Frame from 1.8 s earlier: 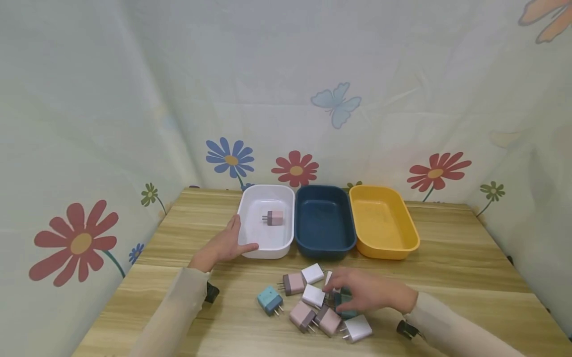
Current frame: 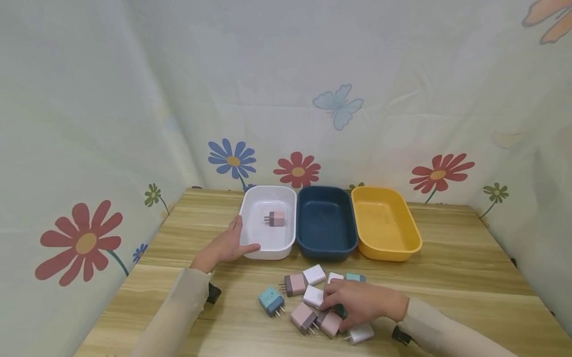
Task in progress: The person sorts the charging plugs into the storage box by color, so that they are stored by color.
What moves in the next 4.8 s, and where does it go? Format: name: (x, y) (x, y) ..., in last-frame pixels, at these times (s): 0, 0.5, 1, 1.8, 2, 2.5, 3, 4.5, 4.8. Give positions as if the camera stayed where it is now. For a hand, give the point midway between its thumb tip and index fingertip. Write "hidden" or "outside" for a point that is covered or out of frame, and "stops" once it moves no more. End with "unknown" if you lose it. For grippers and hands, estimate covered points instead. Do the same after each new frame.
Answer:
pink charging plug: (330, 322) (330, 320) (328, 304) (318, 269) (315, 263) (306, 252) (295, 238) (275, 228) (273, 227)
right hand: (322, 316) (322, 314) (321, 299) (312, 267) (309, 261) (300, 249) (291, 237) (270, 227) (268, 226)

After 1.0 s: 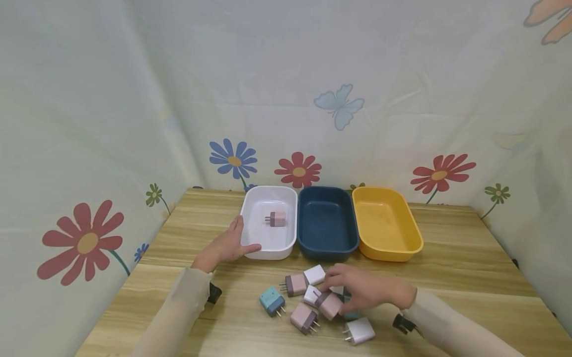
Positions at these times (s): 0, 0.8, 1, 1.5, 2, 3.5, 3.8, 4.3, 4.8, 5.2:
pink charging plug: (329, 304) (319, 269) (316, 263) (307, 252) (296, 238) (276, 228) (274, 227) (271, 226) (253, 233) (253, 233)
right hand: (322, 299) (313, 267) (310, 261) (301, 249) (292, 237) (271, 227) (269, 226) (266, 225) (265, 221) (274, 223)

